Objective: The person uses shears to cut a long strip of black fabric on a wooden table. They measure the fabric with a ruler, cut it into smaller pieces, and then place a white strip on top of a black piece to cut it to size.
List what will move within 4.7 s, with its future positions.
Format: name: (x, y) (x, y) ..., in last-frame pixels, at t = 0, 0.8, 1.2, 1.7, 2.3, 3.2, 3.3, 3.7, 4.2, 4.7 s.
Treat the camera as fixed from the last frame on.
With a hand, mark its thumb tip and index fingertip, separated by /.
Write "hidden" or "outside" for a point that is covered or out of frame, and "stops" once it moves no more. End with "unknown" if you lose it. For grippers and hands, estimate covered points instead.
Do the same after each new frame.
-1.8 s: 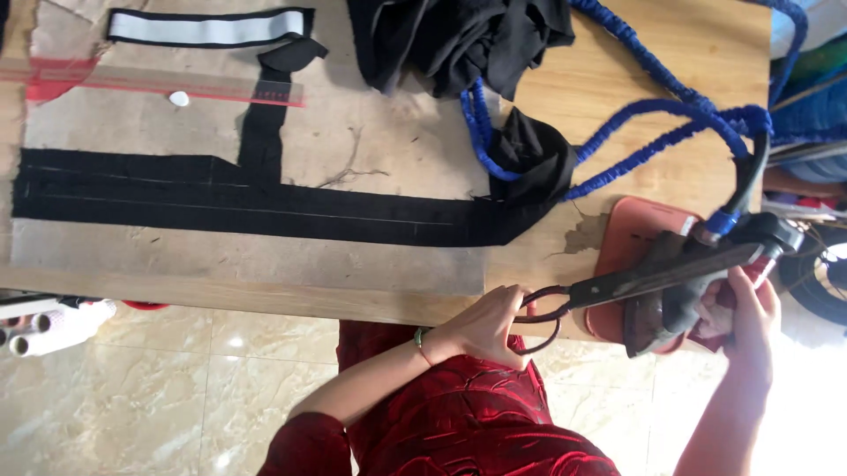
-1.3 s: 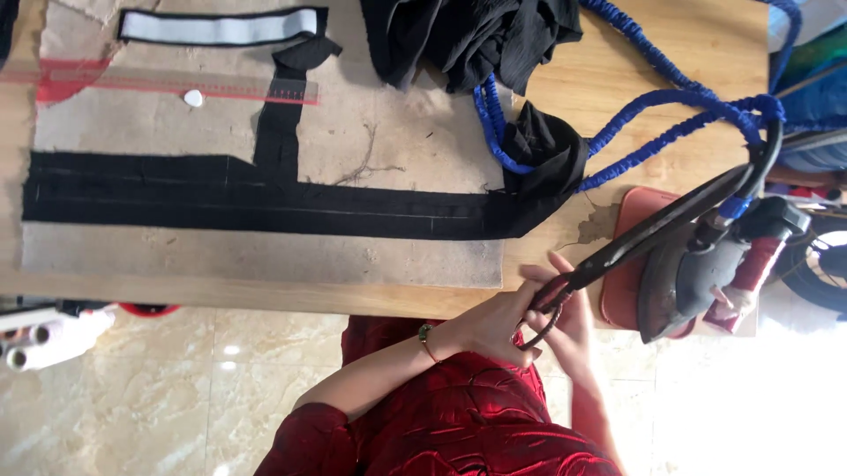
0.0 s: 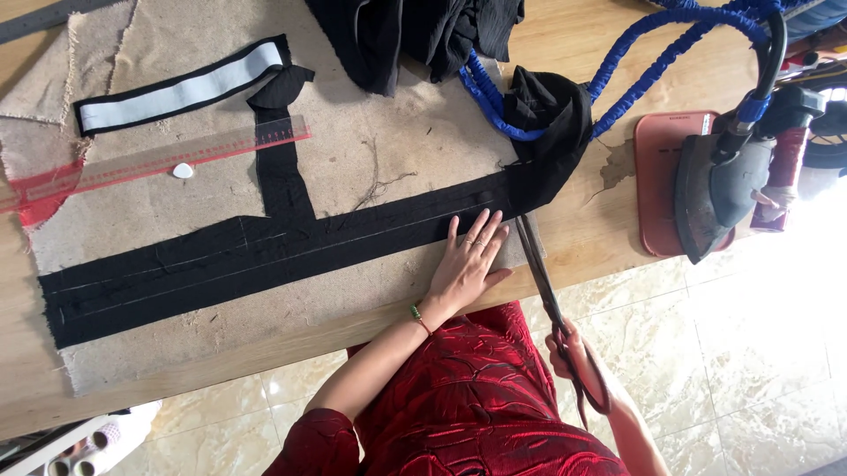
large shears with red handles: (551, 304) (537, 275) (537, 279) (535, 270) (536, 254) (625, 185) (628, 179) (626, 162) (591, 173) (581, 180)
left hand: (515, 272)/(506, 227) (511, 275)/(504, 231) (511, 277)/(504, 234) (514, 276)/(505, 234) (513, 275)/(505, 233) (502, 249)/(495, 230) (502, 244)/(498, 224) (511, 223)/(503, 203) stops
right hand: (570, 331)/(552, 339) (543, 298)/(536, 274) (538, 296)/(530, 272) (544, 283)/(523, 276) (548, 264)/(521, 270) (659, 184)/(699, 197) (653, 183)/(692, 169) (654, 153)/(675, 163) (620, 171)/(572, 180) (611, 182)/(561, 182)

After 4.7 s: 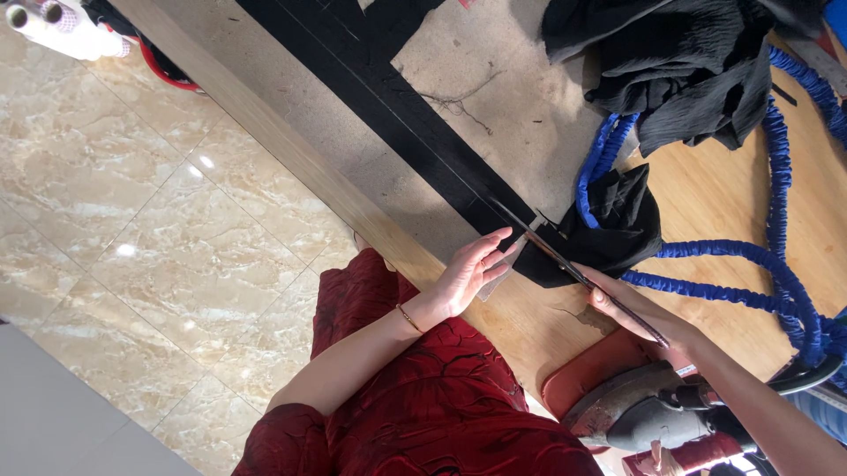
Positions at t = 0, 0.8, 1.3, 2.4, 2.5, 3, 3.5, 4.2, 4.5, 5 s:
large shears with red handles: (574, 272) (574, 275) (557, 261) (527, 231) (520, 224) (515, 215) (502, 198) (475, 178) (451, 159) (433, 137)
left hand: (496, 240)/(509, 231) (499, 239)/(511, 228) (497, 242)/(509, 230) (495, 240)/(510, 231) (495, 241)/(510, 232) (494, 242)/(509, 233) (492, 238)/(510, 233) (489, 233)/(512, 236) (490, 231)/(512, 237) (490, 236)/(506, 252)
right hand: (591, 296)/(561, 260) (583, 293)/(560, 272) (560, 278)/(541, 249) (532, 246)/(523, 232) (520, 236)/(511, 220) (519, 228)/(513, 223) (509, 215)/(503, 212) (480, 186)/(476, 195) (453, 170)/(454, 175) (433, 144)/(440, 161)

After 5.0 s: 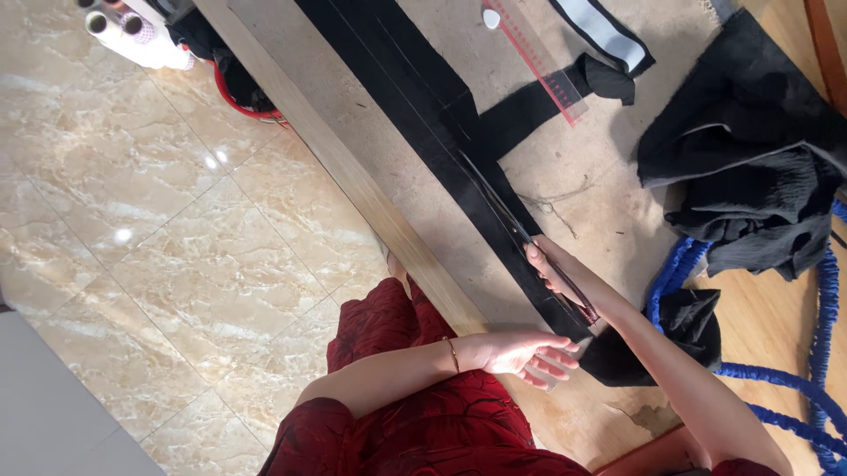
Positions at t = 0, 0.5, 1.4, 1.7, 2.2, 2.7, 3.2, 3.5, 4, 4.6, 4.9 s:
large shears with red handles: (524, 235) (520, 221) (494, 185) (489, 180) (473, 161) (455, 138) (433, 107) (434, 105) (416, 85) (383, 45) (382, 38)
left hand: (569, 338)/(578, 352) (498, 262)/(506, 234) (476, 244)/(484, 212) (474, 243)/(484, 213) (472, 242)/(482, 211) (469, 240)/(480, 210) (471, 240)/(481, 209) (470, 241)/(480, 209) (332, 49)/(317, 4) (312, 5)/outside (312, 5)/outside
right hand: (527, 245)/(523, 256) (526, 233)/(522, 248) (494, 201)/(494, 205) (495, 192)/(493, 208) (478, 172)/(480, 194) (452, 144)/(460, 170) (432, 115)/(442, 145) (433, 111)/(440, 140) (417, 90)/(423, 119) (380, 47)/(392, 81) (377, 41)/(391, 74)

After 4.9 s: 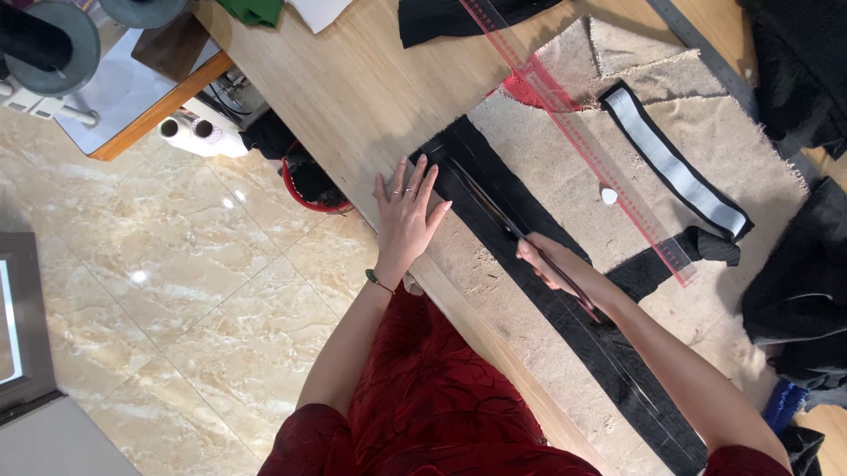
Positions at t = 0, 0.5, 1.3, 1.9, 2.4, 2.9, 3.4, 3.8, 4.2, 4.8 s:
large shears with red handles: (517, 233) (504, 224) (562, 238) (521, 364) (556, 427) (528, 392) (513, 368) (502, 358) (551, 338) (574, 224)
irregular black fabric offcut: (625, 280) (625, 280) (625, 280) (625, 280) (625, 280) (656, 282) (686, 284) stops
left hand: (450, 202)/(436, 166) (450, 202)/(432, 165) (445, 200)/(427, 169) (443, 213)/(430, 197) (479, 176)/(470, 139) unknown
right hand: (517, 241)/(522, 259) (502, 230)/(508, 248) (567, 248)/(535, 258) (511, 412)/(535, 384) (537, 464)/(558, 445) (507, 428)/(533, 416) (485, 398)/(517, 385) (477, 385)/(509, 372) (534, 372)/(563, 351) (576, 267)/(604, 235)

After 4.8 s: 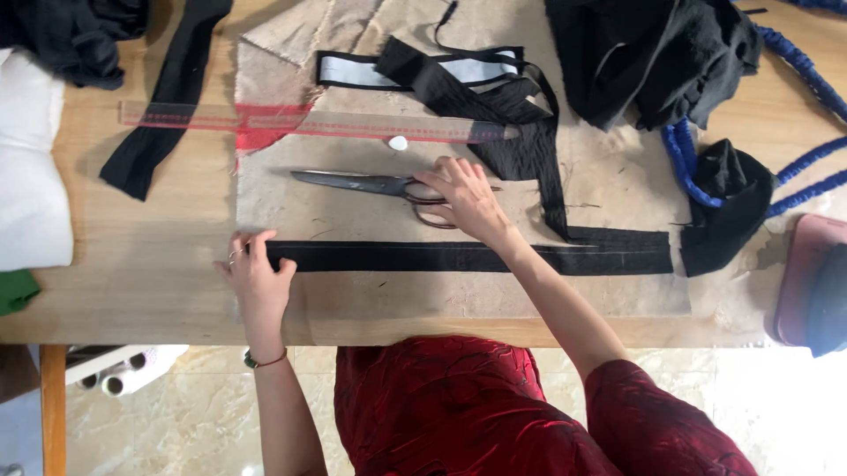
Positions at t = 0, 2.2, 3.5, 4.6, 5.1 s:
long straight black fabric strip: (463, 257) (548, 264) (445, 263) stops
left hand: (285, 264)/(273, 237) (285, 264)/(271, 254) (349, 260)/(343, 264) (326, 268)/(321, 265) (336, 274)/(330, 275)
right hand: (430, 213)/(420, 174) (702, 248)/(706, 252) (442, 298)/(446, 291) (442, 209)/(444, 189) (442, 133)/(448, 106)

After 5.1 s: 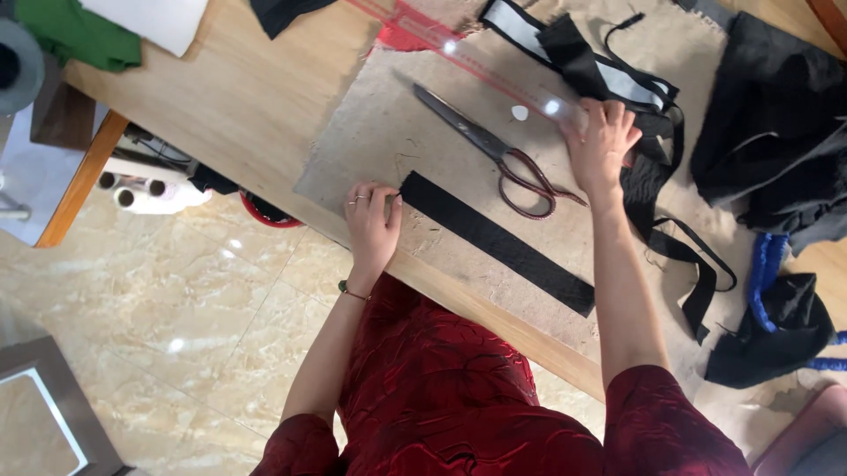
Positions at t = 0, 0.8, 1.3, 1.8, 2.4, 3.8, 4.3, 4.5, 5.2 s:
clear red ruler: (443, 42) (661, 102) (646, 132) (651, 142) (756, 300) (596, 292) (597, 292) (595, 291) (684, 217)
left hand: (399, 198)/(394, 197) (421, 196)/(403, 191) (387, 186)/(384, 184) (386, 191)/(383, 188) (494, 273)/(492, 246) (428, 216)/(430, 201) (428, 217)/(430, 201) (427, 217)/(430, 201) (424, 206)/(400, 186)
right hand: (559, 129)/(581, 107) (653, 183)/(642, 196) (644, 261)/(655, 252) (599, 185)/(620, 171) (765, 288)/(747, 293) (640, 333)/(635, 338) (643, 334)/(638, 338) (642, 334)/(640, 339) (702, 315)/(701, 314)

